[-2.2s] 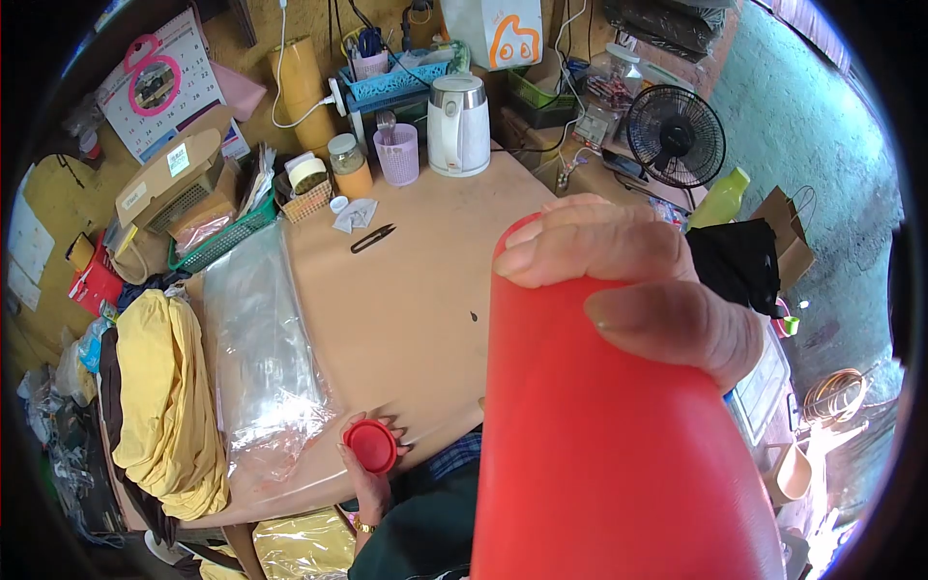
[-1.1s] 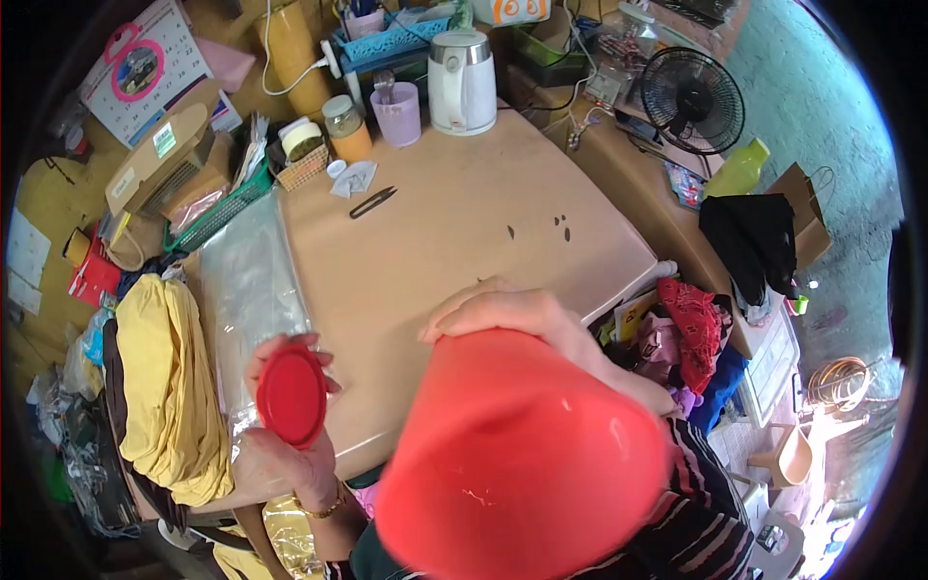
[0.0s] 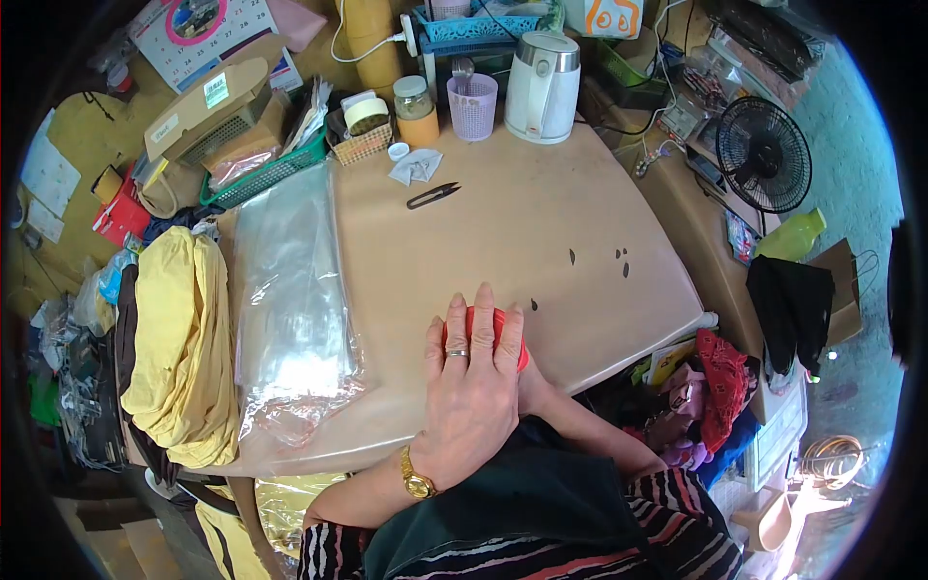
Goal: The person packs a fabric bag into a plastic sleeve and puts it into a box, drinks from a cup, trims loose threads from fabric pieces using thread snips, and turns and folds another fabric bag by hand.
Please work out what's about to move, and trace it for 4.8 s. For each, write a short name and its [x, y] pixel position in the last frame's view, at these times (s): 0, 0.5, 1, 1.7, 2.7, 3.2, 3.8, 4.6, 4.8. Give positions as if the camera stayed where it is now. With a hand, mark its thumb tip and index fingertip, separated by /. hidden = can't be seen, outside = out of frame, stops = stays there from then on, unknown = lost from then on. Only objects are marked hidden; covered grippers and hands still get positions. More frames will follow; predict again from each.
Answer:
red plastic cup: [493, 352] [490, 119] [478, 77] [475, 88] stops
round red lid: [486, 339] [508, 83] [476, 60] [475, 69] stops
black thread snips: [432, 196] [432, 196] [432, 196] [431, 193] [553, 304] [480, 320] [399, 336] [460, 316] [478, 305]
yellow fabric bag with brown lining: [177, 341] [177, 341] [177, 341] [173, 354] [409, 384] [427, 371] [431, 367] [458, 359] [479, 349]
left hand: [510, 370]/[513, 306] [448, 484]/[458, 426] [164, 398]/[140, 375] [137, 353]/[133, 356] [374, 439]/[355, 411] [386, 337]/[372, 331] [360, 331]/[363, 335] [274, 340]/[295, 339] [294, 302]/[289, 306]
right hand: [466, 382]/[476, 316] [470, 139]/[485, 103] [458, 88]/[500, 64] [451, 199]/[454, 192] [548, 306]/[548, 302] [472, 322]/[478, 307] [397, 347]/[394, 325] [439, 320]/[449, 288] [457, 315]/[468, 285]

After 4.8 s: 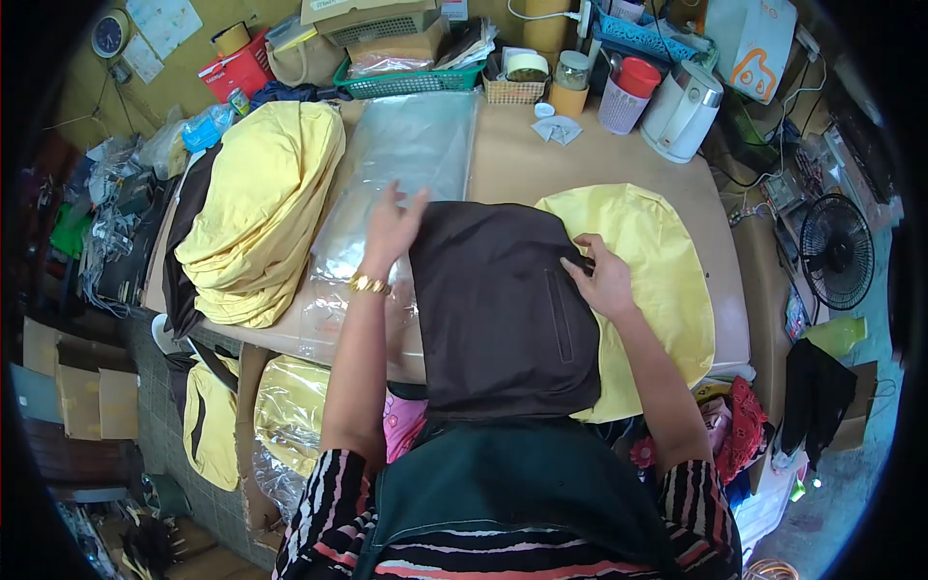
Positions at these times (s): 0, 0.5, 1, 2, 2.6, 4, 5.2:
black thread snips: [586, 261] [538, 230] [549, 252] [525, 259] [511, 255] hidden hidden
yellow fabric bag with brown lining: [566, 304] [597, 301] [594, 304] [603, 311] [606, 318] [618, 267] [616, 252]
left hand: [421, 191]/[408, 195] [501, 231]/[496, 223] [477, 230]/[483, 215] [461, 238]/[483, 253] [474, 245]/[487, 270] [516, 292]/[470, 243] [466, 317]/[464, 314]
right hand: [565, 263]/[582, 241] [516, 242]/[511, 230] [518, 256]/[537, 253] [531, 283]/[539, 250] [534, 278]/[547, 279] [554, 266]/[550, 242] [529, 286]/[527, 283]

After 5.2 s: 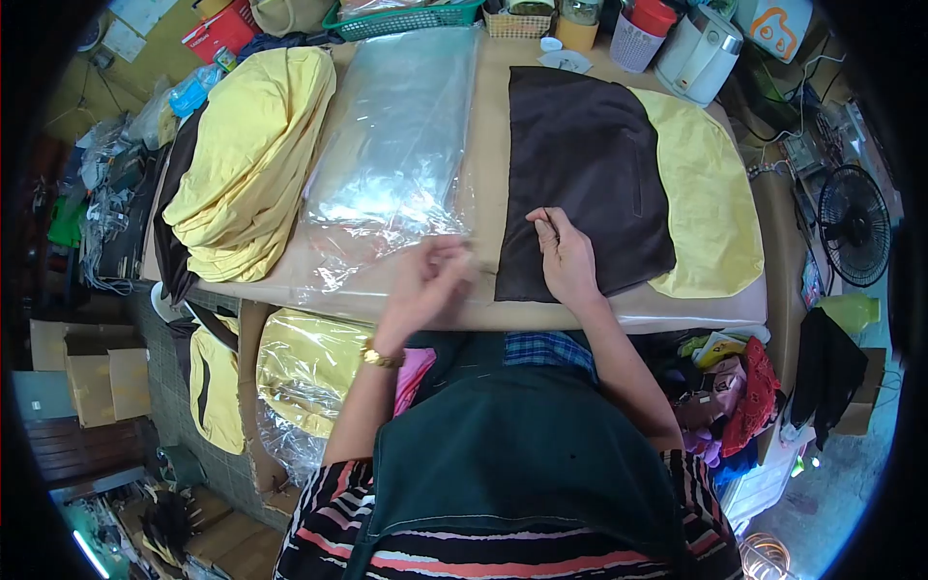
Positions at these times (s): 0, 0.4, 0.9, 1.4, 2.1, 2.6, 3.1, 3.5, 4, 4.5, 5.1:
black thread snips: hidden [517, 253] [539, 254] [541, 248] [505, 268] [521, 263] [518, 276] [526, 278] [594, 243] stops
left hand: [469, 254]/[466, 252] [507, 280]/[498, 286] [500, 266]/[496, 266] [475, 255]/[487, 273] [481, 253]/[498, 266] [473, 252]/[490, 265] [484, 256]/[504, 265] [484, 254]/[505, 267] [471, 240]/[481, 254] [470, 258]/[463, 269] [473, 284]/[477, 292]
right hand: [538, 222]/[536, 219] [521, 253]/[516, 244] [535, 254]/[530, 241] [523, 253]/[529, 236] [522, 283]/[529, 274] [528, 279]/[534, 251] [529, 288]/[534, 271] [534, 289]/[543, 274] [577, 238]/[593, 214] stops

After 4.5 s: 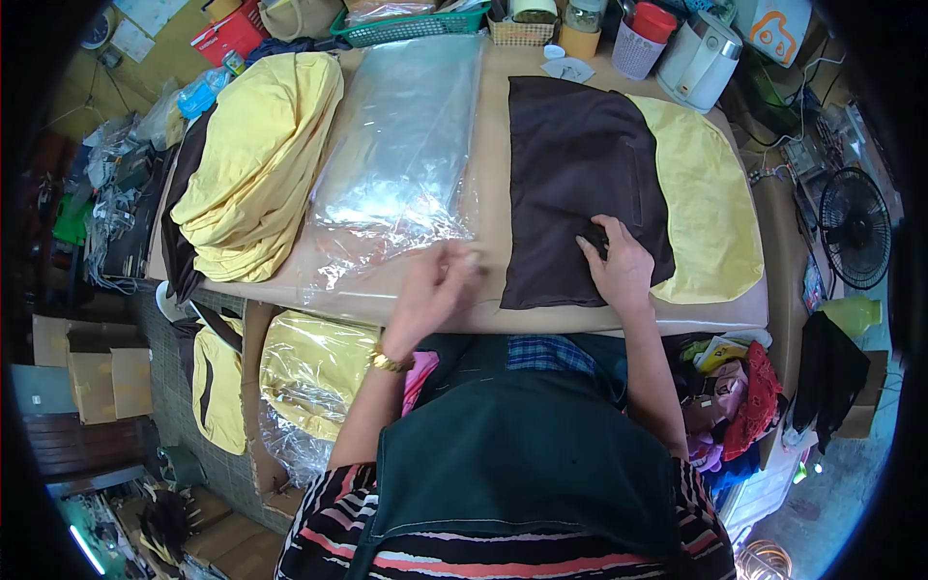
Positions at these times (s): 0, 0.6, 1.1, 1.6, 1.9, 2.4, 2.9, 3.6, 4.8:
black thread snips: [603, 244] [602, 248] [581, 245] [558, 243] [562, 249] [518, 276] [509, 276] [603, 258] [559, 205]
left hand: [473, 261]/[466, 272] [476, 285]/[480, 294] [503, 301]/[495, 276] [515, 302]/[507, 274] [503, 266]/[511, 267] [478, 268]/[486, 281] [486, 280]/[490, 288] [516, 227]/[494, 200] [511, 239]/[507, 235]
right hand: [585, 240]/[599, 220] [582, 242]/[598, 221] [532, 259]/[545, 228] [538, 232]/[550, 234] [541, 242]/[551, 240] [537, 290]/[537, 267] [530, 287]/[524, 273] [605, 262]/[616, 220] [554, 200]/[565, 202]

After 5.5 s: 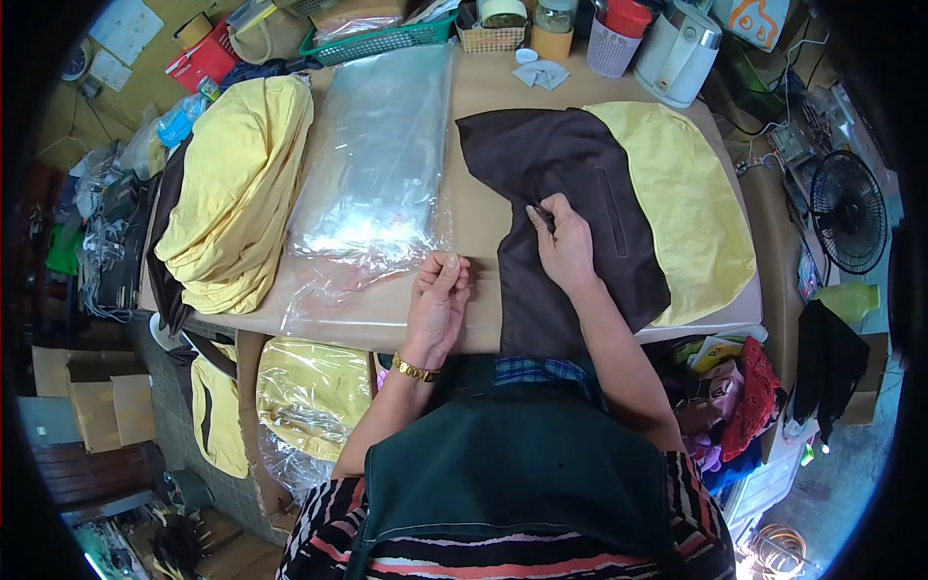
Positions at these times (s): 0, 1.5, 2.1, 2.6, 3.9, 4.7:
black thread snips: [544, 216] hidden hidden [613, 121] [635, 131] [635, 131]
yellow fabric bag with brown lining: [621, 222] [624, 227] outside [449, 211] [439, 224] [437, 233]
left hand: [450, 257]/[455, 263] [520, 320]/[482, 251] [169, 404]/[76, 305] [477, 366]/[483, 332] [485, 283]/[500, 251] [468, 259]/[442, 238]
right hand: [534, 216]/[544, 212] [482, 134]/[496, 115] unknown

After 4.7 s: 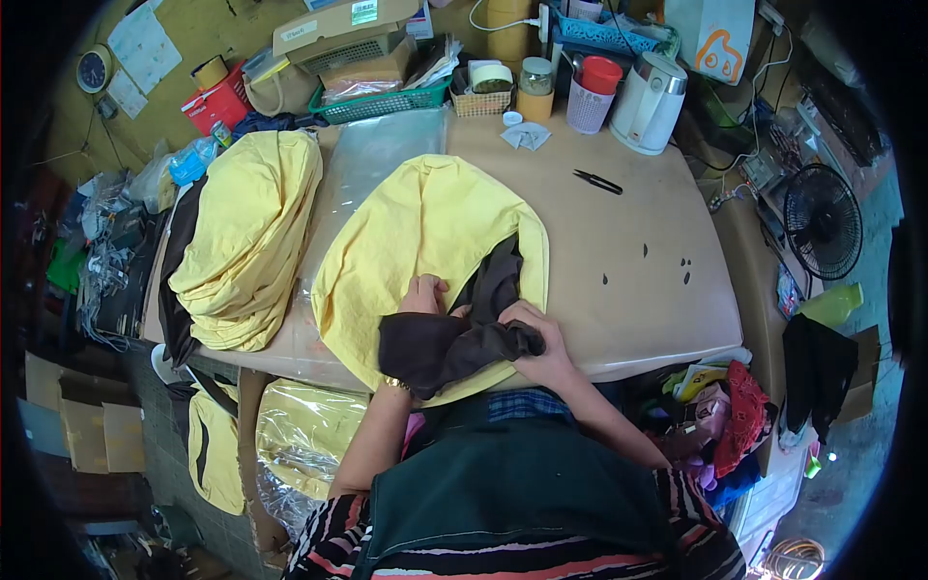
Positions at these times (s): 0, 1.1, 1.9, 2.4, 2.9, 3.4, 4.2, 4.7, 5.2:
yellow fabric bag with brown lining: [435, 283] [466, 277] [456, 295] [486, 240] [463, 271] [504, 275] [508, 267] [466, 297] [502, 306]
left hand: [462, 306]/[439, 287] [448, 281]/[450, 272] [461, 322]/[452, 316] [492, 326]/[506, 319] [469, 298]/[474, 296] [455, 284]/[455, 282] [523, 350]/[528, 349] [418, 249]/[413, 257] [491, 314]/[490, 312]
right hand: [504, 346]/[501, 318] [471, 359]/[475, 342] [491, 386]/[489, 367] [462, 326]/[456, 283] [446, 333]/[441, 308] [462, 345]/[457, 339] [495, 291]/[495, 258] [496, 351]/[492, 322] [519, 316]/[513, 302]

